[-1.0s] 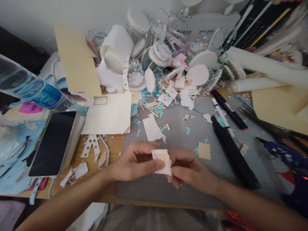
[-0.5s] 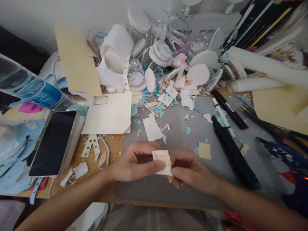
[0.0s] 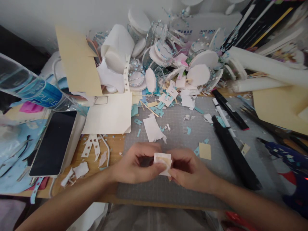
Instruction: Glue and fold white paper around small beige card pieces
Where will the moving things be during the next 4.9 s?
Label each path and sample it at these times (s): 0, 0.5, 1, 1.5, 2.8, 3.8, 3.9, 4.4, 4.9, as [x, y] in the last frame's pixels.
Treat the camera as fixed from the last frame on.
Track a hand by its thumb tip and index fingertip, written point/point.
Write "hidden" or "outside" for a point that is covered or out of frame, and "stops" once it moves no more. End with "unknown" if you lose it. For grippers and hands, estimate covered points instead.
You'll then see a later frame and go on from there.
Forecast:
small white paper-wrapped card: [163, 164] [181, 145] [181, 132] [173, 163] stops
thin wooden toothpick: hidden hidden hidden hidden [168, 179] [171, 185] [170, 187] [140, 184] [107, 181]
left hand: [168, 167]/[160, 175] [167, 164]/[167, 174] [167, 167]/[166, 179] [166, 161]/[164, 175] [171, 180]/[158, 193] [185, 215]/[180, 223] [182, 216]/[175, 221] outside/[135, 226] [137, 217]/outside
right hand: [167, 175]/[173, 177] [185, 153]/[188, 163] [184, 137]/[186, 149] [174, 153]/[182, 167] [171, 176]/[179, 190] [182, 202]/[185, 219] [181, 203]/[186, 217] [189, 185]/[178, 181] [198, 189]/[205, 210]

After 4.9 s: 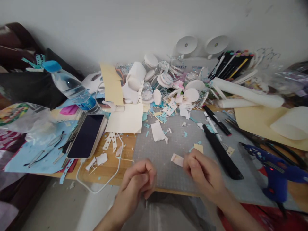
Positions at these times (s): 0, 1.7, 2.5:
small white paper-wrapped card: [178, 160] [172, 176] [172, 177]
left hand: [150, 172]/[149, 185] [185, 170]/[183, 180] [170, 184]/[170, 164]
right hand: [189, 159]/[193, 174] [206, 194]/[205, 186] unknown

